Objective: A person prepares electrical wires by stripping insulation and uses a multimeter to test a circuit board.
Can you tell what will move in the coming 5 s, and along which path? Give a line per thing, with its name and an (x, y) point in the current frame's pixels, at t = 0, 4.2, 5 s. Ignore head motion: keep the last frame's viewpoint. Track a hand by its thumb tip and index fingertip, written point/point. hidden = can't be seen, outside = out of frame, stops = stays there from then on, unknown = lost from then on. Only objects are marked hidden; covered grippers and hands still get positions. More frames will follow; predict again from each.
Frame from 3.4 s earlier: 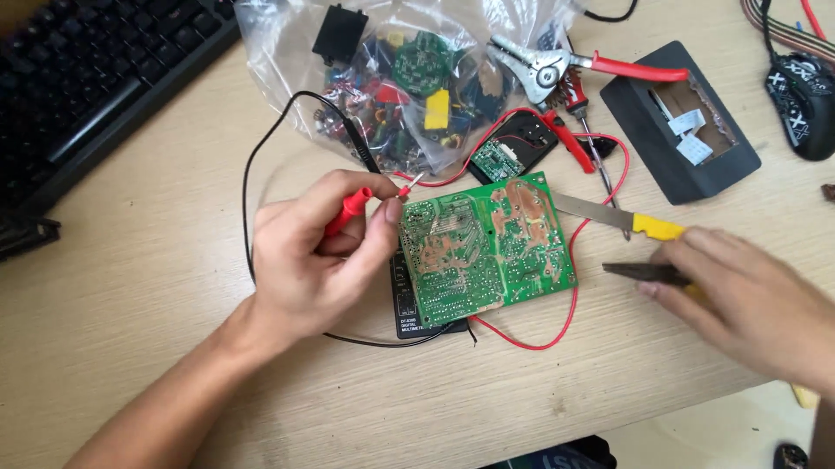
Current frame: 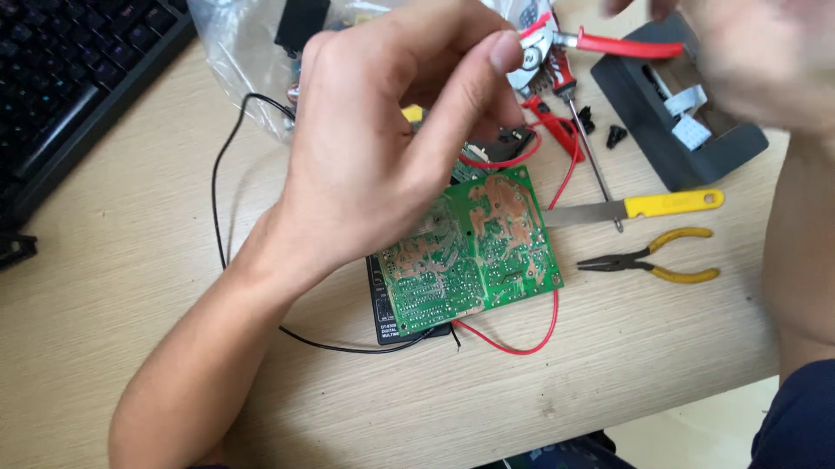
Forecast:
red multimeter probe with lead: (532, 26) (439, 83) (421, 108)
left hand: (501, 41)/(509, 79) (349, 108)/(321, 85) (357, 141)/(309, 123)
right hand: outside/(671, 34) (584, 83)/(581, 29) (565, 60)/(574, 52)

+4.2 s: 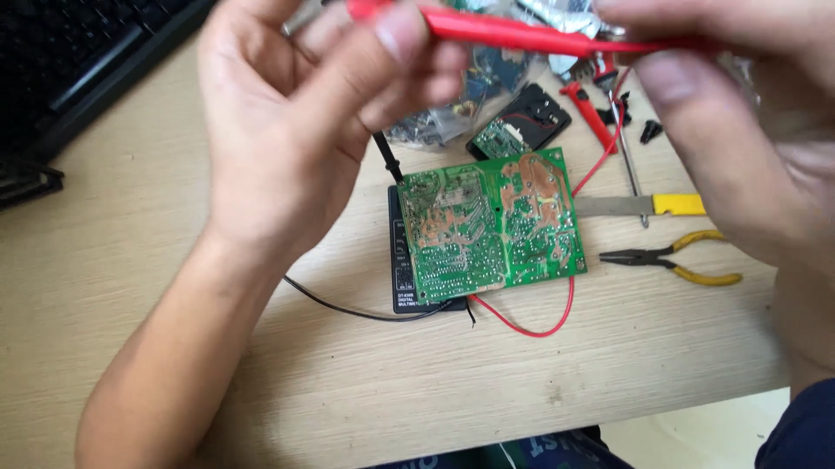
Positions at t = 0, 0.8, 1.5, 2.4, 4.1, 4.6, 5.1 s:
red multimeter probe with lead: (502, 33) (487, 47) (486, 31) (494, 32) hidden hidden (649, 119)
small red ferrule with metal pin: hidden hidden hidden hidden (319, 173) (353, 163) (396, 151)
left hand: (418, 38)/(390, 15) (427, 66)/(379, 47) (421, 60)/(361, 46) (437, 63)/(368, 40) (377, 175)/(363, 148) (296, 164)/(308, 166) (313, 194)/(312, 188)
right hand: (642, 53)/outside (633, 19)/(650, 5) (636, 33)/outside (657, 45)/outside unknown

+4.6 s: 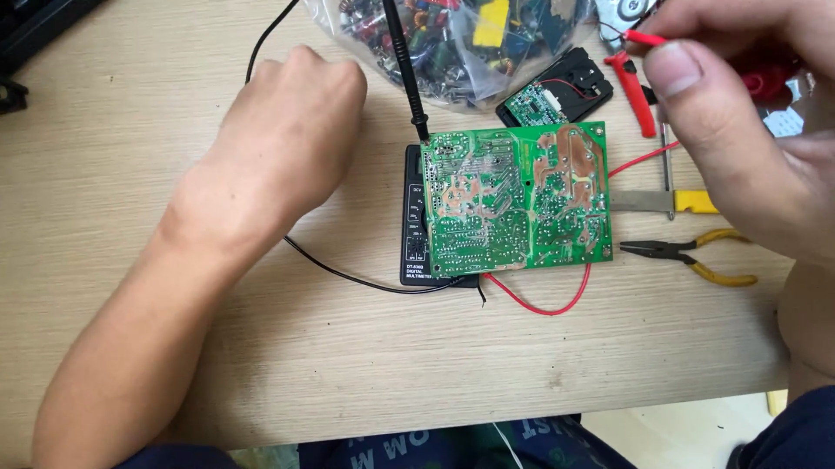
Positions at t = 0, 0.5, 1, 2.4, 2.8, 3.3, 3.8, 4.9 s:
red multimeter probe with lead: hidden (735, 103) (685, 149) (587, 84) (589, 84) (668, 131) (630, 110) hidden
small red ferrule with metal pin: (387, 117) (445, 107) (526, 93) (594, 67) (595, 81) (596, 97) (562, 117) (583, 136)
left hand: (310, 112)/(321, 117) (337, 148)/(336, 141) (482, 135)/(480, 124) (560, 76)/(570, 49) (571, 80)/(601, 53) (585, 98)/(595, 79) (553, 118)/(557, 135) (580, 102)/(555, 133)

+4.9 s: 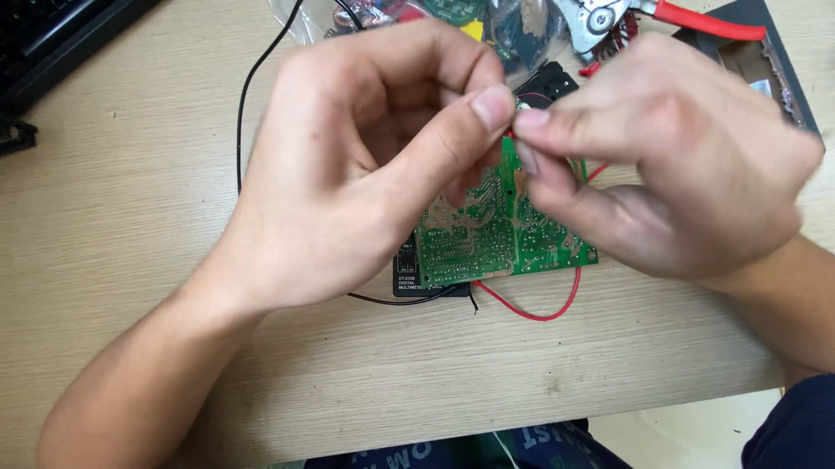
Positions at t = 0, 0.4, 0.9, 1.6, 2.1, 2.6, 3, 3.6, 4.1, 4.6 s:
red multimeter probe with lead: hidden hidden (533, 145) (575, 141) (613, 137) (611, 130) (561, 126) (644, 103) (694, 26) (529, 143)
small red ferrule with metal pin: (510, 132) (533, 142) (528, 149) (507, 146) hidden hidden hidden hidden hidden hidden
left hand: (511, 102)/(497, 132) (535, 125)/(529, 161) (516, 140)/(514, 156) (500, 110)/(483, 145) (491, 122)/(494, 124) (513, 147)/(524, 100) (522, 117)/(519, 80) outside/(352, 8) (333, 178)/(293, 187) (500, 160)/(486, 146)
right hand: (522, 140)/(542, 149) (553, 162)/(542, 133) (549, 152)/(545, 117) (532, 158)/(546, 119) (547, 130)/(579, 103) (542, 130)/(572, 97) (552, 131)/(572, 92) (561, 76)/(588, 52) (653, 24)/outside (535, 162)/(549, 126)

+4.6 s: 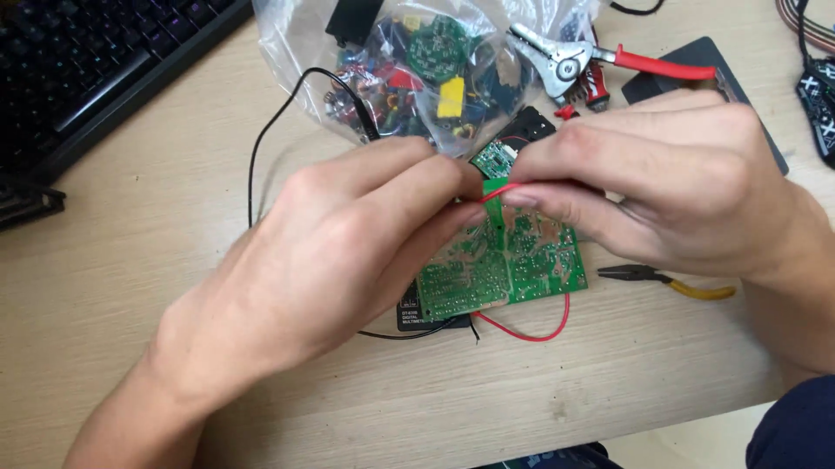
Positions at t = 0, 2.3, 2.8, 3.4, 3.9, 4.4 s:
red multimeter probe with lead: (501, 191) hidden hidden hidden (676, 92) (664, 149)
red-handled wire stripper: (577, 65) (544, 87) (529, 68) (543, 71) (534, 78) (606, 88)
left hand: (475, 210)/(463, 198) (554, 183)/(577, 177) (531, 149)/(511, 71) (522, 160)/(497, 49) (539, 154)/(532, 142) (604, 203)/(548, 170)

